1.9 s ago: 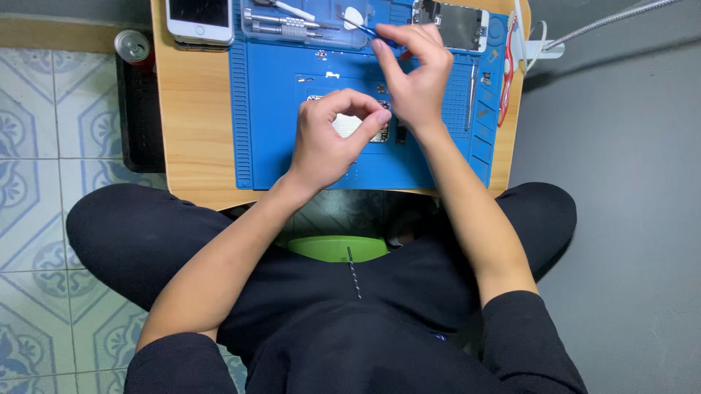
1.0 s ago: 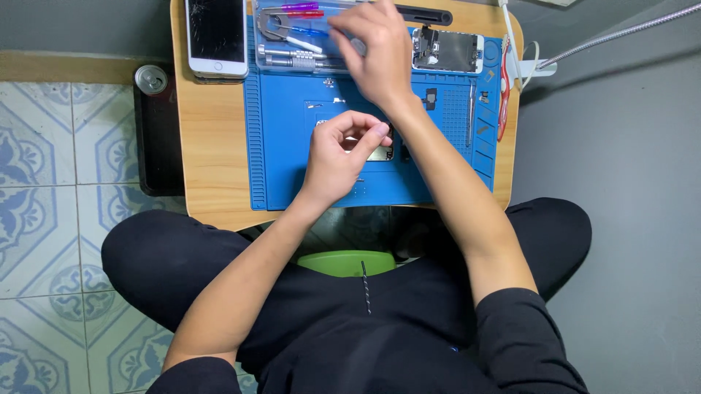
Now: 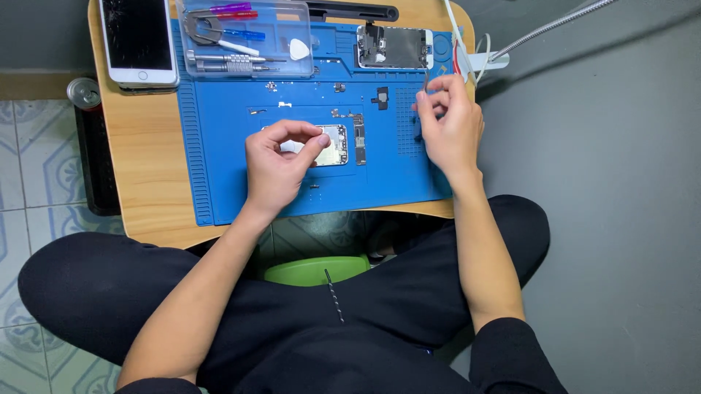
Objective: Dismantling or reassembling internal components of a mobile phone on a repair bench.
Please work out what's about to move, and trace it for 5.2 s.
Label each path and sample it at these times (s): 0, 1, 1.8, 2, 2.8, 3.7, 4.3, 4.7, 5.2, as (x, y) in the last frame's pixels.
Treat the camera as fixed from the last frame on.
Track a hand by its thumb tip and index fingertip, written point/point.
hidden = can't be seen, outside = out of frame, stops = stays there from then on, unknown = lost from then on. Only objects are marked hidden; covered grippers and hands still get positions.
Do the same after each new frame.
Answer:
curved metal tweezers: (425, 93) (405, 137) (383, 158) (381, 158) (380, 153) (363, 152) (350, 55) stops
left hand: (325, 136)/(321, 128) (337, 152)/(333, 144) (336, 149)/(332, 142) (334, 150)/(330, 143) (336, 147)/(332, 137) (325, 140)/(327, 136) (311, 157)/(308, 144) (306, 162)/(306, 143) (305, 162)/(307, 143)
right hand: (423, 92)/(431, 89) (386, 142)/(383, 134) (362, 156)/(365, 153) (355, 155)/(361, 153) (358, 151)/(362, 147) (347, 146)/(348, 146) (341, 57)/(339, 61) (336, 58)/(335, 58) (335, 59)/(333, 57)

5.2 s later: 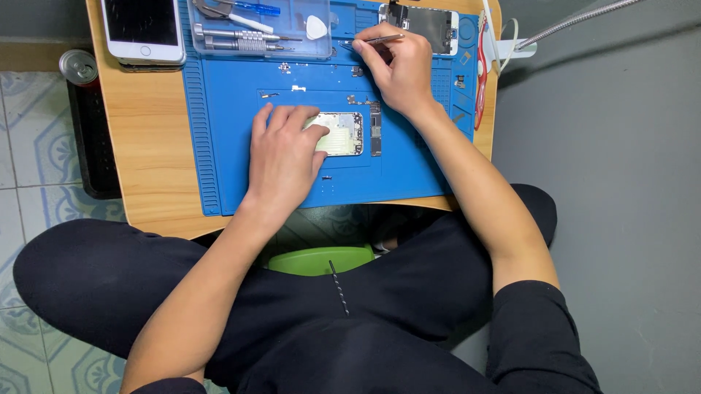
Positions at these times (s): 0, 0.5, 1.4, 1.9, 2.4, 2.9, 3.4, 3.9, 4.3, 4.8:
curved metal tweezers: (378, 39) (379, 40) (399, 45) (390, 141) (361, 154) (358, 153) (357, 153) (359, 143) (354, 149) (376, 128)
right hand: (358, 41)/(356, 39) (360, 42)/(358, 42) (382, 49)/(377, 40) (383, 141)/(376, 131) (363, 158)/(355, 152) (362, 157)/(354, 151) (362, 157)/(353, 151) (362, 146)/(358, 139) (359, 154)/(356, 148) (380, 129)/(375, 123)

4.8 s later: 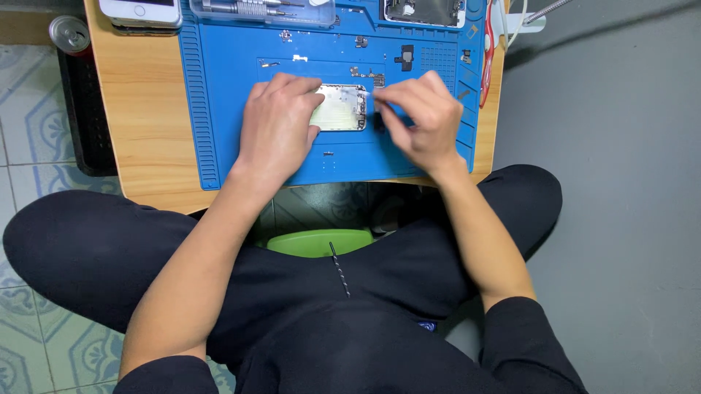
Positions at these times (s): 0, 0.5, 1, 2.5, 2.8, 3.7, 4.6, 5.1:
curved metal tweezers: (376, 100) (382, 13) (378, 11) (430, 23) (468, 59) (460, 58) (456, 70) (456, 70)
silver phone rear housing: (325, 107) (325, 107) (325, 107) (325, 107) (325, 107) (327, 106) (335, 104) (326, 72)
left hand: (310, 127)/(320, 97) (310, 125)/(321, 98) (310, 123)/(321, 98) (312, 124)/(325, 98) (314, 124)/(326, 95) (307, 127)/(303, 92) (317, 122)/(307, 57) (311, 87)/(315, 73)
right hand: (380, 101)/(375, 94) (391, 13)/(388, 10) (387, 11)/(383, 7) (430, 32)/(431, 13) (467, 58)/(468, 54) (458, 50)/(465, 47) (375, 85)/(374, 88) (357, 113)/(360, 112)

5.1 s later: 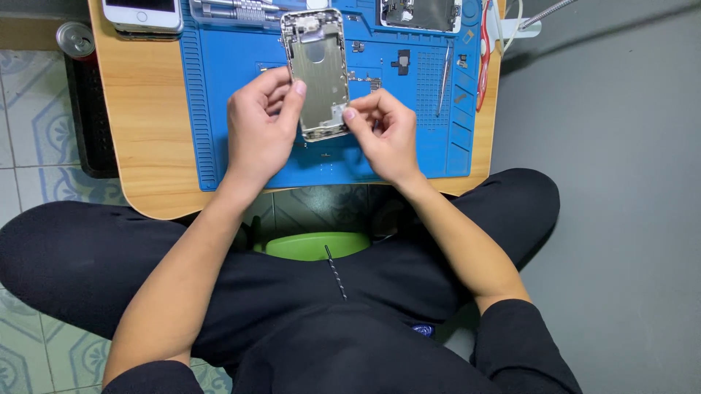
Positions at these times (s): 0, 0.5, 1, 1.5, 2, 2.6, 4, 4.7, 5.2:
blue-handled screwdriver: hidden hidden hidden hidden outside (368, 49) (315, 91) (311, 90) hidden
silver phone rear housing: (317, 74) (328, 106) (327, 100) (326, 98) (321, 99) (323, 97) (317, 96) stops
left hand: (300, 89)/(304, 75) (309, 99)/(328, 85) (290, 104)/(298, 72) (292, 109)/(295, 76) (291, 108)/(295, 80) (289, 105)/(291, 72) (291, 109)/(295, 78) stops
right hand: (347, 115)/(350, 114) (354, 102)/(356, 89) (362, 96)/(361, 92) (362, 56)/(357, 52) outside (369, 51)/(375, 38) (315, 101)/(320, 82) (311, 99)/(315, 83) (302, 91)/(309, 88)

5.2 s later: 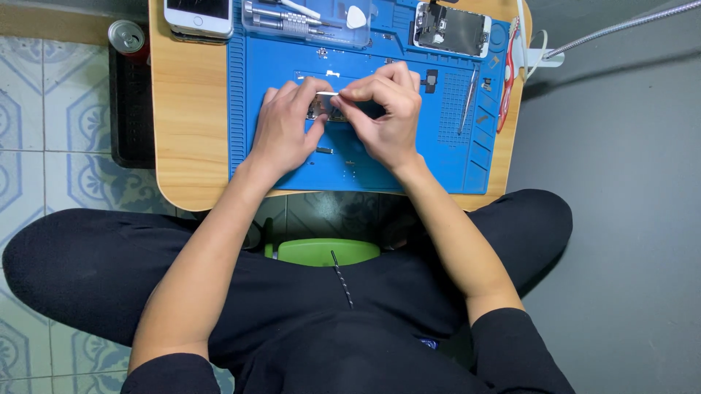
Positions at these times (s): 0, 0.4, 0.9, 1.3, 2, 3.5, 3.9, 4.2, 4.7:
blue-handled screwdriver: hidden hidden hidden hidden hidden (377, 94) (378, 90) (423, 85) (417, 78)
left hand: (321, 117)/(327, 93) (321, 117)/(326, 92) (322, 118)/(325, 94) (320, 118)/(323, 94) (320, 118)/(323, 93) (319, 94)/(330, 83) (321, 96)/(325, 94) (318, 95)/(322, 92) (327, 90)/(333, 83)
right hand: (335, 101)/(342, 99) (334, 105)/(335, 92) (337, 103)/(333, 88) (336, 106)/(332, 92) (331, 107)/(330, 92) (387, 83)/(389, 60) (389, 82)/(393, 60) (438, 80)/(442, 57) (439, 81)/(443, 68)

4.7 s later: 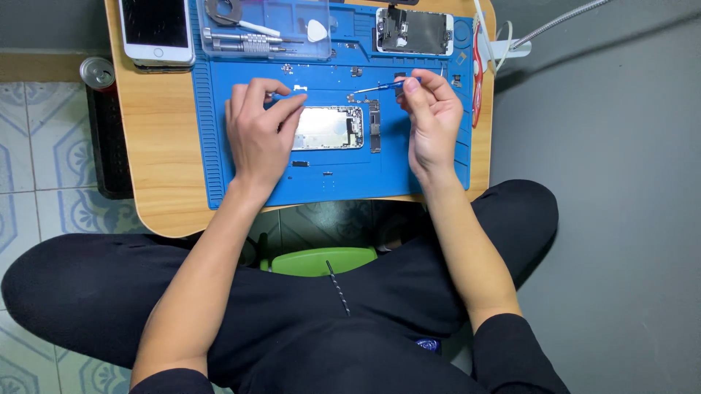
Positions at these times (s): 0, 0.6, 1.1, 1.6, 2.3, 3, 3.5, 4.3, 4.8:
blue-handled screwdriver: (383, 86) (368, 99) (374, 95) (272, 12) (265, 6) stops
left hand: (301, 104)/(305, 98) (335, 118)/(333, 106) (328, 111)/(334, 106) (343, 124)/(340, 121) (340, 113)/(341, 113) (357, 125)/(360, 126) (359, 132)/(362, 134) (360, 130)/(363, 132) (354, 132)/(356, 130)
right hand: (409, 85)/(413, 72) (389, 92)/(393, 83) (399, 87)/(401, 85) (288, 20)/(287, 10) (326, 102)/(326, 106) (316, 293)/(322, 278) (313, 293)/(325, 285) (333, 296)/(325, 268) (447, 77)/(457, 78)

